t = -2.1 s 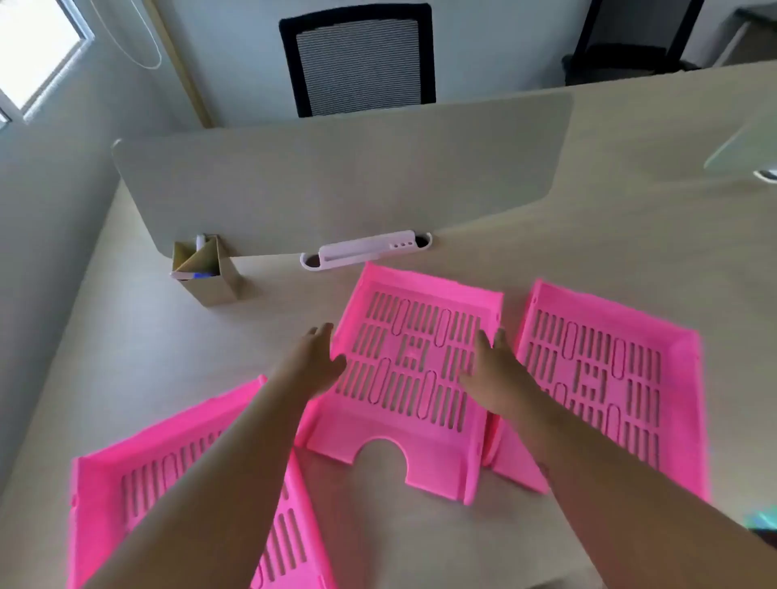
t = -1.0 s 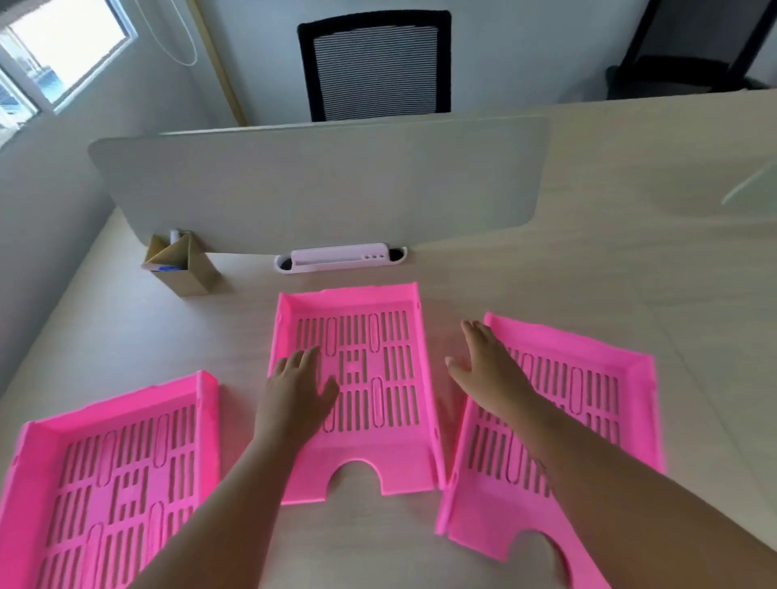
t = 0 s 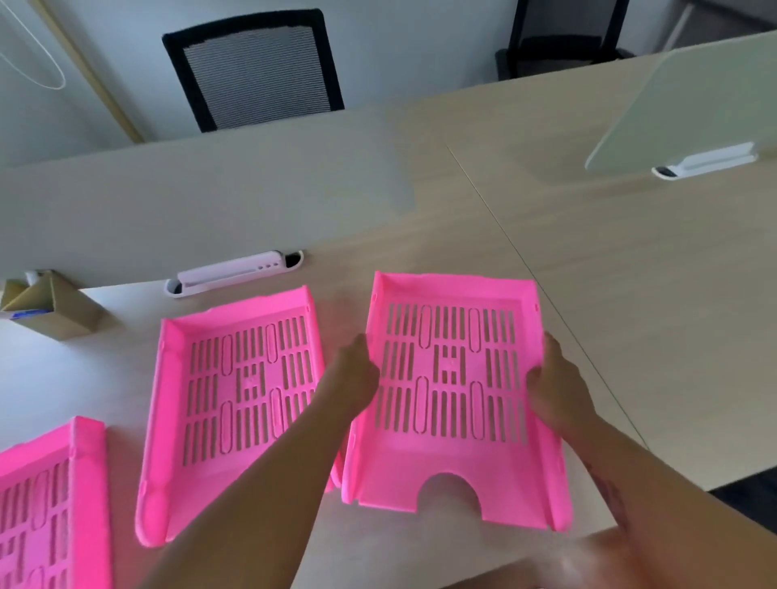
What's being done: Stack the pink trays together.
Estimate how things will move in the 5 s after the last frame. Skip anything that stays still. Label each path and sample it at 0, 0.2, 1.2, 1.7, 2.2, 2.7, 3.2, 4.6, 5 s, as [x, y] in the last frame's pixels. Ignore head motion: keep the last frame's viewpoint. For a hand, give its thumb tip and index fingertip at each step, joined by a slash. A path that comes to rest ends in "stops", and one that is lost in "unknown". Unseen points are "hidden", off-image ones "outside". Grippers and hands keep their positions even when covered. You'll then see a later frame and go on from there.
pink plastic letter tray: [450, 389] [410, 354] [224, 386] [229, 385] [224, 388] [233, 469] stops
pink plastic letter tray: [30, 534] [30, 534] [30, 534] [30, 534] [30, 534] [30, 534] [28, 577] [215, 364] [232, 361]
left hand: [364, 358]/[372, 351] [320, 340]/[328, 333] [117, 395]/[141, 376] [138, 382]/[150, 397] [121, 399]/[160, 419] outside outside [29, 484]/[58, 491] [67, 477]/[94, 468]
right hand: [536, 367]/[542, 335] [499, 328]/[497, 301] [306, 341]/[312, 307] [303, 340]/[310, 306] [302, 343]/[313, 338] [90, 433]/[92, 409] outside/[96, 528] [271, 395]/[256, 383] [299, 390]/[295, 363]

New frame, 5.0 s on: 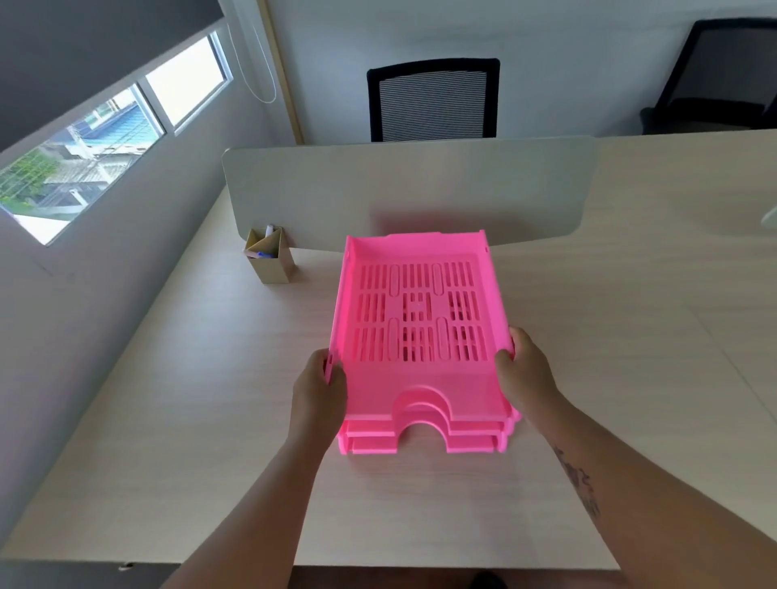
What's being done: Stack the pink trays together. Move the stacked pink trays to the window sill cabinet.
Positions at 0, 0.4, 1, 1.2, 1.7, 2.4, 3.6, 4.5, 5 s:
pink plastic letter tray: [422, 423] [422, 423] [422, 423] [422, 423] [422, 419] [429, 421] outside hidden hidden
pink plastic letter tray: [422, 408] [422, 408] [422, 408] [422, 408] [422, 401] [426, 394] outside hidden hidden
pink plastic letter tray: [419, 323] [417, 321] [417, 314] [417, 315] [417, 316] [419, 308] outside hidden hidden
left hand: [330, 367]/[345, 367] [337, 371]/[349, 359] [341, 384]/[354, 375] [344, 383]/[355, 373] [355, 384]/[358, 388] [347, 367]/[362, 372] outside unknown
right hand: [505, 349]/[496, 329] [501, 349]/[497, 322] [499, 368]/[499, 356] [499, 372]/[496, 360] [484, 375]/[475, 379] [494, 361]/[485, 357] [226, 586]/[207, 573] unknown

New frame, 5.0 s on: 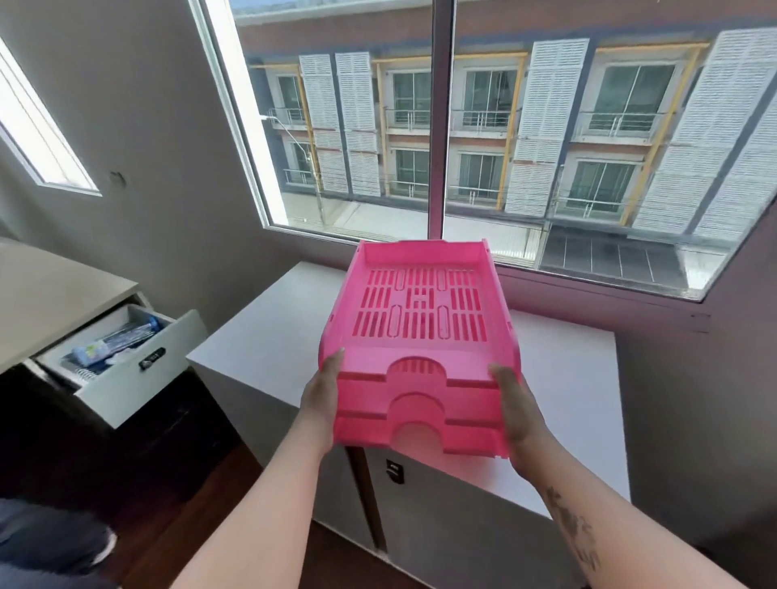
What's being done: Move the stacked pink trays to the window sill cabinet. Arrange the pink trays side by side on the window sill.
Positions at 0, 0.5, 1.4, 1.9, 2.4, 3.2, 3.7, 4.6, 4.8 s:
pink plastic letter tray: [416, 418] [398, 429] stops
pink plastic letter tray: [416, 386] [419, 337] [419, 337] [419, 337] [419, 337] [411, 333] [415, 313] [563, 389] [555, 400]
pink plastic letter tray: [420, 311] [417, 304] [273, 280] [272, 318] stops
left hand: [343, 344]/[355, 357] [344, 293]/[353, 319] [190, 280]/[204, 276] [200, 321]/[210, 314] [276, 261]/[274, 256] [350, 301]/[349, 307] [356, 280]/[348, 280] [479, 346]/[484, 346] [480, 357]/[481, 350]
right hand: [489, 362]/[481, 355] [485, 289]/[513, 283] [323, 282]/[328, 274] [309, 329]/[319, 317] [353, 257]/[361, 252] [477, 332]/[478, 323] [481, 316]/[480, 312] [666, 411]/[648, 393] [655, 427]/[637, 409]

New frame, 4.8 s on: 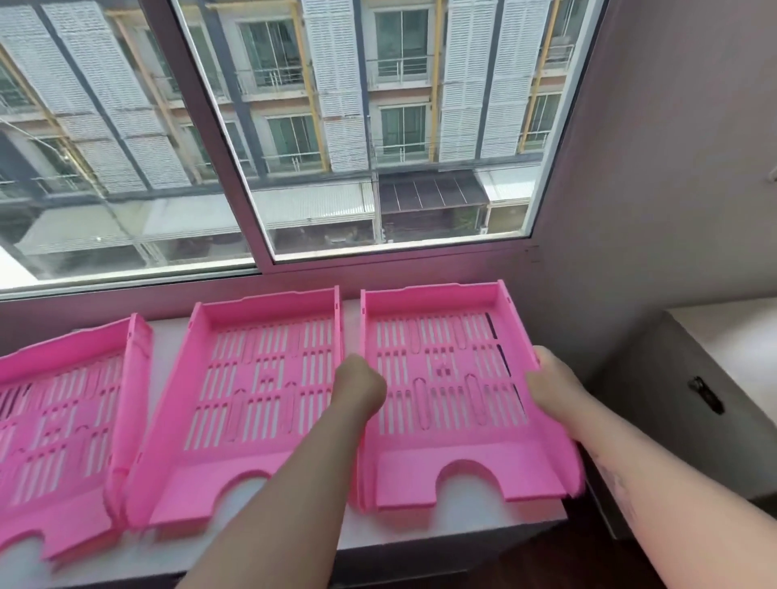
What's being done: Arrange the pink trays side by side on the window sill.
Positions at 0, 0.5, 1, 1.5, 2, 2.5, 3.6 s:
pink plastic letter tray: [255, 396] [257, 397] [260, 379] stops
pink plastic letter tray: [449, 386] [448, 382] [423, 358] stops
pink plastic letter tray: [49, 437] [49, 437] [49, 437] [49, 437] [49, 437] [45, 451] [101, 394]
left hand: [362, 379]/[360, 366] [327, 387]/[320, 363] [323, 375]/[324, 344] [326, 369]/[324, 342] [134, 381]/[128, 351] [100, 428]/[97, 398] [167, 378]/[160, 348]
right hand: [540, 379]/[519, 364] [433, 392]/[434, 357] [398, 360]/[403, 331] [399, 356]/[404, 327] [275, 329]/[288, 294] [224, 380]/[245, 346] [234, 386]/[254, 350]

